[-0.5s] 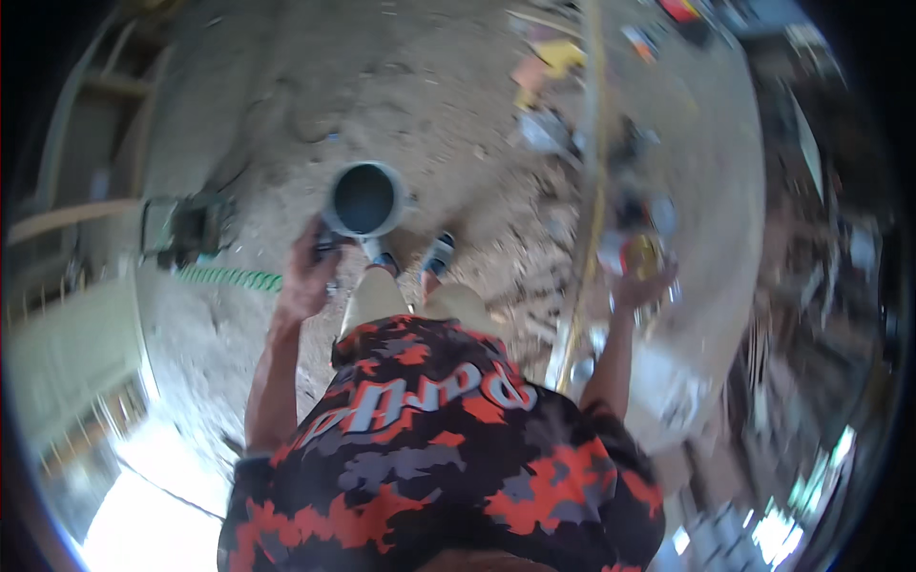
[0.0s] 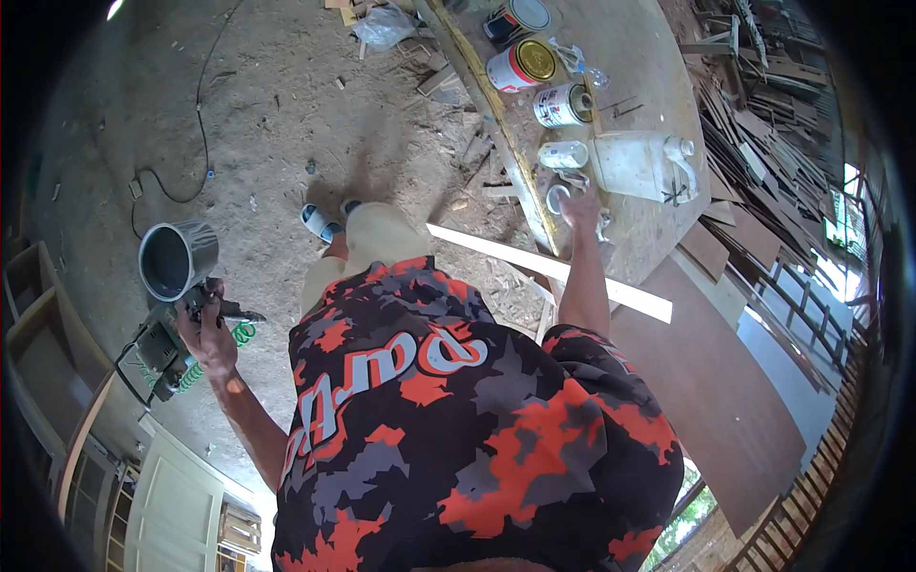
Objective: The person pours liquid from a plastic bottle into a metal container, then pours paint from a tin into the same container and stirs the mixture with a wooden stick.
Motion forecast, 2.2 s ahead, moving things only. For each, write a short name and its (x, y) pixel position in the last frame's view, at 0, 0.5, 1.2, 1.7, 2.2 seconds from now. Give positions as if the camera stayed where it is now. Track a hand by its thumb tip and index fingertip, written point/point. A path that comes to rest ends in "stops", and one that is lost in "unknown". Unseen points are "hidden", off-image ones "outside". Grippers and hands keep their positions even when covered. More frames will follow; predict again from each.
spray gun with metal cup: (183, 272) (208, 270) (183, 397) (194, 490) (180, 514)
round metal lid: (558, 199) (568, 189) (152, 463) (181, 528) (167, 545)
green coiled air hose: (215, 355) (191, 391) (195, 461) (194, 509) (155, 514)
left hand: (210, 298)/(202, 276) (233, 304)/(221, 286) (217, 421)/(191, 407) (219, 500)/(197, 491) (197, 520)/(184, 515)
right hand: (564, 188)/(588, 184) (550, 193)/(574, 177) (181, 453)/(127, 434) (197, 519)/(168, 521) (174, 537)/(160, 543)

